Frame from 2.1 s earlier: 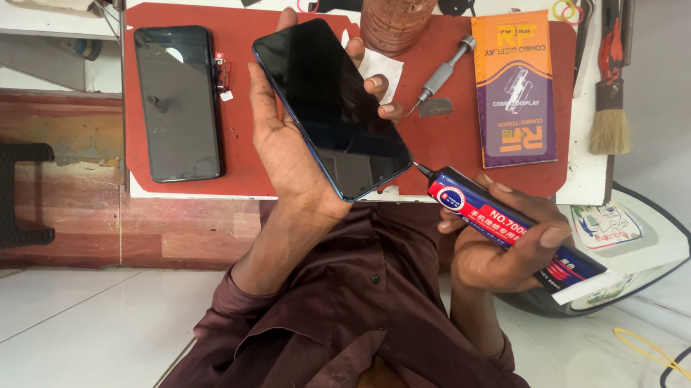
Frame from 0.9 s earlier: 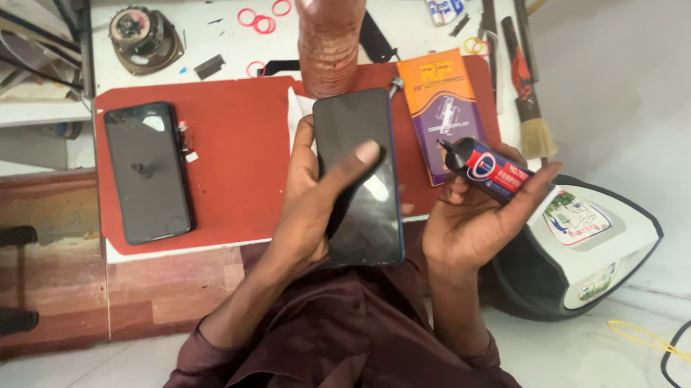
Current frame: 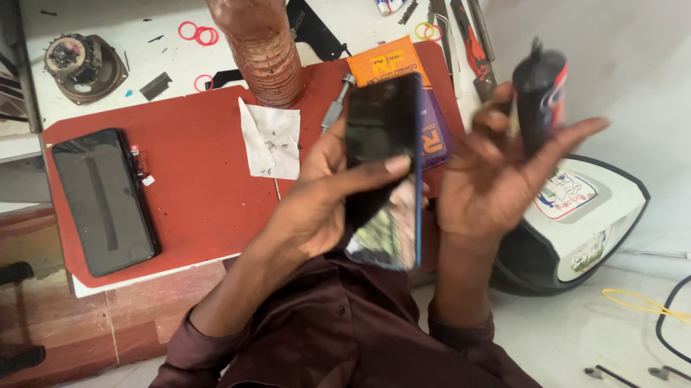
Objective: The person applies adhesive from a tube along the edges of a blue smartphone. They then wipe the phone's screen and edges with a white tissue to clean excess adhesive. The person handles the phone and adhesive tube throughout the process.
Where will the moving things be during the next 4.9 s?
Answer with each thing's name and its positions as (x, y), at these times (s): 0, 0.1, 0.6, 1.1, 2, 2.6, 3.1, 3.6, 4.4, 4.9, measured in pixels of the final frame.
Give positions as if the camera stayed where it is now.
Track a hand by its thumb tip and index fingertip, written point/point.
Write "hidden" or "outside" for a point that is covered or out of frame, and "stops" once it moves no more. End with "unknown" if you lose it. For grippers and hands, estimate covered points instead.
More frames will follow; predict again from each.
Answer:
blue smartphone: (383, 172) (357, 138) (365, 143) (360, 151) (353, 154) stops
adhesive tube: (540, 108) (567, 156) (487, 228) (475, 232) (481, 231) (481, 231) (481, 227) (487, 229) (485, 225) (485, 216)
left hand: (394, 166)/(384, 111) (372, 138)/(348, 82) (374, 156)/(346, 140) (362, 165)/(342, 164) (357, 167)/(339, 161) (358, 166)/(339, 160) (360, 169)/(335, 164) (361, 171)/(334, 167) (357, 170)/(332, 164) (354, 171)/(327, 161)
right hand: (590, 139)/(529, 107) (618, 166)/(563, 133) (506, 237)/(483, 179) (490, 231)/(471, 179) (508, 222)/(473, 182) (501, 225)/(478, 181) (498, 220)/(476, 181) (515, 223)/(473, 185) (513, 214)/(475, 178) (513, 209)/(473, 170)

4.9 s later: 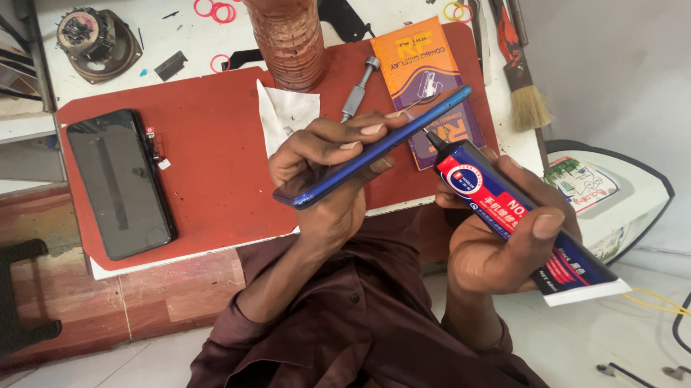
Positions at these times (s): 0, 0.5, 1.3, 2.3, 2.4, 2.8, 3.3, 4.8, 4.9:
blue smartphone: (376, 148) (377, 147) (379, 144) (377, 144) (377, 144) (377, 145) (376, 146) (364, 133) (364, 133)
adhesive tube: (520, 219) (519, 223) (521, 218) (530, 212) (528, 212) (530, 210) (536, 208) (567, 212) (558, 217)
left hand: (381, 165)/(353, 155) (378, 162)/(353, 157) (377, 159)/(353, 156) (376, 158)/(352, 155) (377, 159)/(352, 156) (376, 159)/(350, 157) (377, 161)/(350, 157) (349, 145)/(320, 127) (350, 146)/(320, 127)
right hand: (555, 214)/(509, 168) (546, 223)/(523, 173) (556, 209)/(516, 162) (564, 202)/(515, 163) (562, 201)/(517, 163) (561, 199)/(516, 159) (568, 196)/(523, 157) (620, 218)/(571, 157) (610, 221)/(566, 156)

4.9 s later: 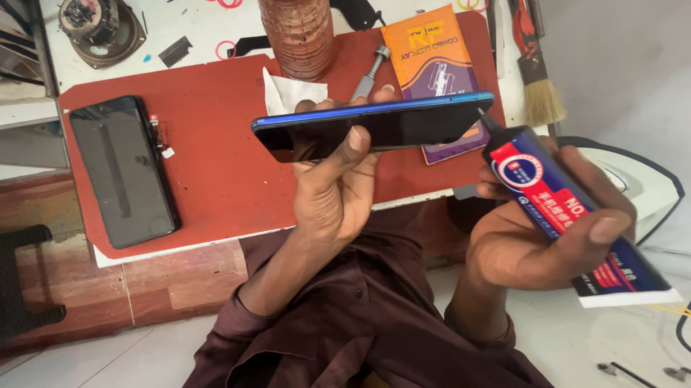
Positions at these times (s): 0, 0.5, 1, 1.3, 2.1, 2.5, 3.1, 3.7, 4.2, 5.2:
blue smartphone: (373, 126) (374, 130) (374, 132) (374, 136) (370, 137) (371, 139) (369, 138) stops
adhesive tube: (569, 216) (529, 214) (495, 224) (485, 227) (483, 229) (489, 231) (486, 233) (486, 236) (484, 235) (479, 239)
left hand: (358, 138)/(328, 119) (365, 145)/(326, 137) (372, 149)/(341, 149) (375, 151)/(350, 153) (372, 151)/(351, 152) (375, 152)/(353, 153) (371, 148)/(352, 151) (373, 150)/(353, 150) (367, 148)/(352, 153) (366, 149)/(349, 145)
right hand: (624, 221)/(579, 154) (565, 205)/(522, 157) (517, 220)/(482, 170) (503, 224)/(467, 173) (495, 227)/(476, 188) (510, 222)/(470, 183) (507, 224)/(467, 183) (503, 226)/(467, 186) (499, 230)/(463, 185) (493, 238)/(458, 189)

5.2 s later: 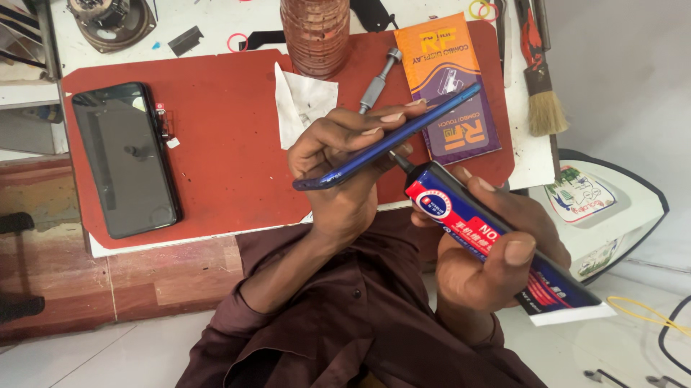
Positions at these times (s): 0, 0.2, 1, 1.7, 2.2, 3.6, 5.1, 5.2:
blue smartphone: (389, 138) (389, 138) (386, 139) (387, 141) (385, 142) (386, 142) (384, 179) (384, 205)
adhesive tube: (500, 239) (497, 241) (502, 239) (512, 238) (513, 238) (499, 252) (613, 128) (599, 122)
left hand: (387, 146)/(372, 141) (390, 147)/(376, 145) (391, 147)/(376, 143) (395, 154)/(380, 147) (394, 152)/(380, 147) (399, 153)/(382, 146) (376, 191)/(355, 167) (377, 219)/(362, 186)
right hand: (518, 238)/(477, 190) (518, 244)/(476, 192) (530, 233)/(475, 198) (541, 229)/(479, 195) (540, 227)/(479, 197) (520, 254)/(497, 208) (679, 182)/(604, 131) (668, 160)/(587, 118)

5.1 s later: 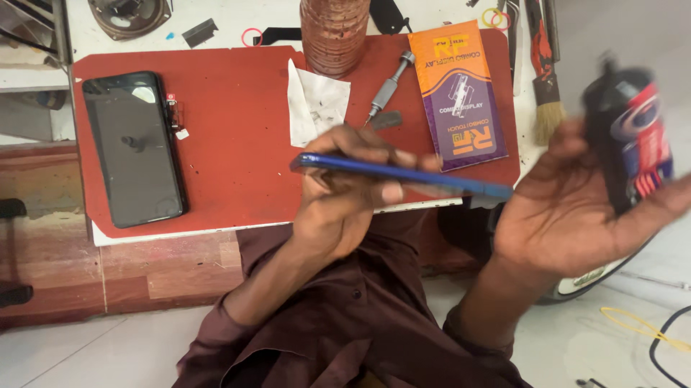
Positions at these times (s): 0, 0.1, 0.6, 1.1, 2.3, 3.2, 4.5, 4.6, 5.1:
blue smartphone: (402, 179) (401, 205) (367, 215) (241, 148) (239, 167) (260, 170) stops
adhesive tube: (629, 138) (620, 131) (365, 164) (262, 84) stops
white tissue: (317, 106) (317, 106) (317, 106) (317, 106) (407, 101) (454, 89) (436, 100) (438, 104) (452, 120)
left hand: (393, 191)/(374, 166) (393, 218)/(379, 185) (358, 233)/(355, 182) (246, 150)/(202, 82) (234, 167)/(195, 100) (261, 170)/(224, 110) stops
right hand: (686, 194)/(615, 141) (678, 172)/(601, 127) (413, 187)/(398, 123) (379, 116)/(383, 94) (442, 92)/(426, 82) (466, 76)/(469, 66) (459, 110)/(470, 65) (473, 101)/(481, 55) (491, 54)/(519, 21)

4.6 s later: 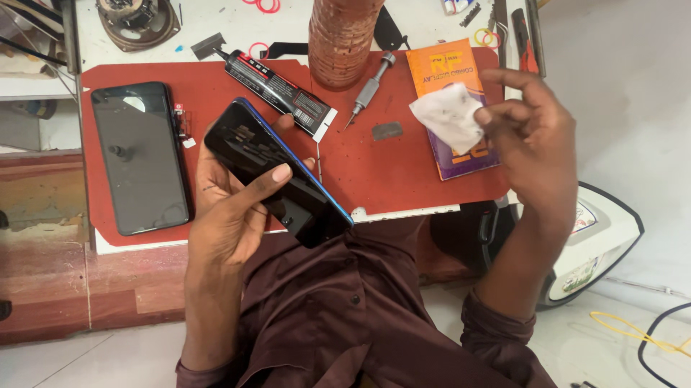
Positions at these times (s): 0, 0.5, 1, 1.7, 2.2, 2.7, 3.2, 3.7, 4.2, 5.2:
blue smartphone: (279, 172) (281, 173) (285, 179) (290, 169) (290, 170) (288, 171) (288, 173) (287, 179) (290, 179) (328, 148)
white tissue: (448, 117) (461, 133) (461, 133) (461, 133) (461, 133) (461, 133) (461, 133) (461, 133) (461, 133) (432, 179)
reddish plastic bottle: (343, 36) (343, 36) (402, 28) (585, 120) (585, 109) (581, 119) (583, 112) (503, 52) (353, 42) (346, 41)
left hand: (284, 172)/(245, 119) (288, 173)/(247, 117) (291, 177)/(253, 124) (298, 169)/(260, 117) (297, 170)/(258, 120) (297, 172)/(257, 119) (295, 173)/(256, 122) (300, 181)/(257, 125) (297, 181)/(254, 126) (316, 143)/(285, 113)
right hand: (480, 116)/(487, 75) (501, 74)/(525, 47) (380, 54)/(392, 24) (592, 95)/(594, 92) (600, 99)/(603, 96) (610, 103)/(613, 101) (571, 112)/(600, 101) (494, 61)/(541, 0) (351, 82)/(362, 15) (451, 182)/(459, 170)

